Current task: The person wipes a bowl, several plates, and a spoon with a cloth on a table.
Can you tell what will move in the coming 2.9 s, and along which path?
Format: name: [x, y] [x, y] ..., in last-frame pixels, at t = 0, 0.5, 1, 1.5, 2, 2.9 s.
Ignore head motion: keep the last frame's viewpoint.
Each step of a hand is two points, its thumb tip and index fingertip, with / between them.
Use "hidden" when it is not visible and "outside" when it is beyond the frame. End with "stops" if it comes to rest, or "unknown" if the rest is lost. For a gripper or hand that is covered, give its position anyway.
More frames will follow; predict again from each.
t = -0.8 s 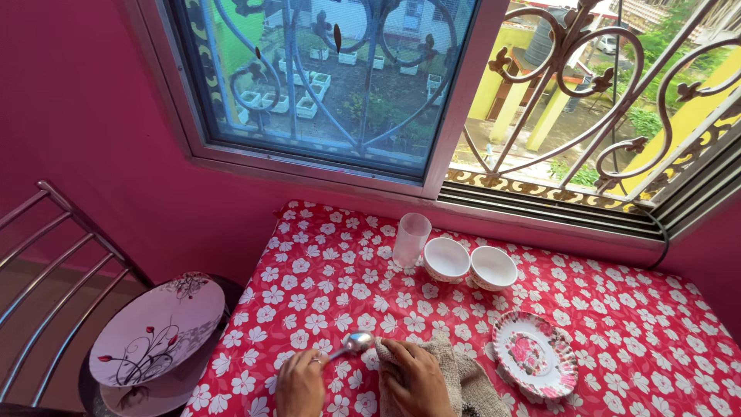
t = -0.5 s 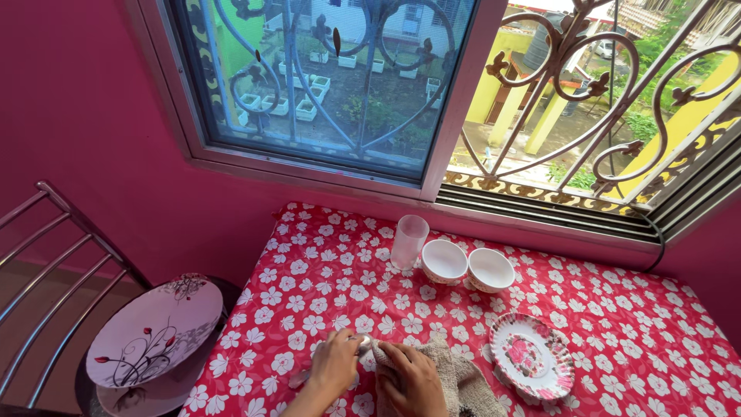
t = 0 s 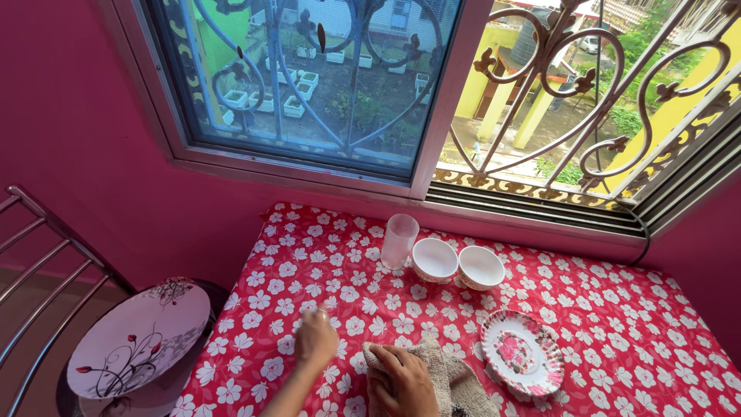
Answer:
metal spoon: [315, 315] [358, 342] stops
beige cloth: [445, 382] [444, 386] [434, 374] [432, 367] [432, 364] [430, 388]
left hand: [324, 319]/[320, 306] [328, 359]/[329, 353] [338, 364]/[341, 365] stops
right hand: [374, 383]/[374, 346] [374, 381]/[367, 348] [364, 364]/[352, 341] [394, 342]/[376, 327] [390, 333]/[374, 324] [407, 325]/[391, 317]

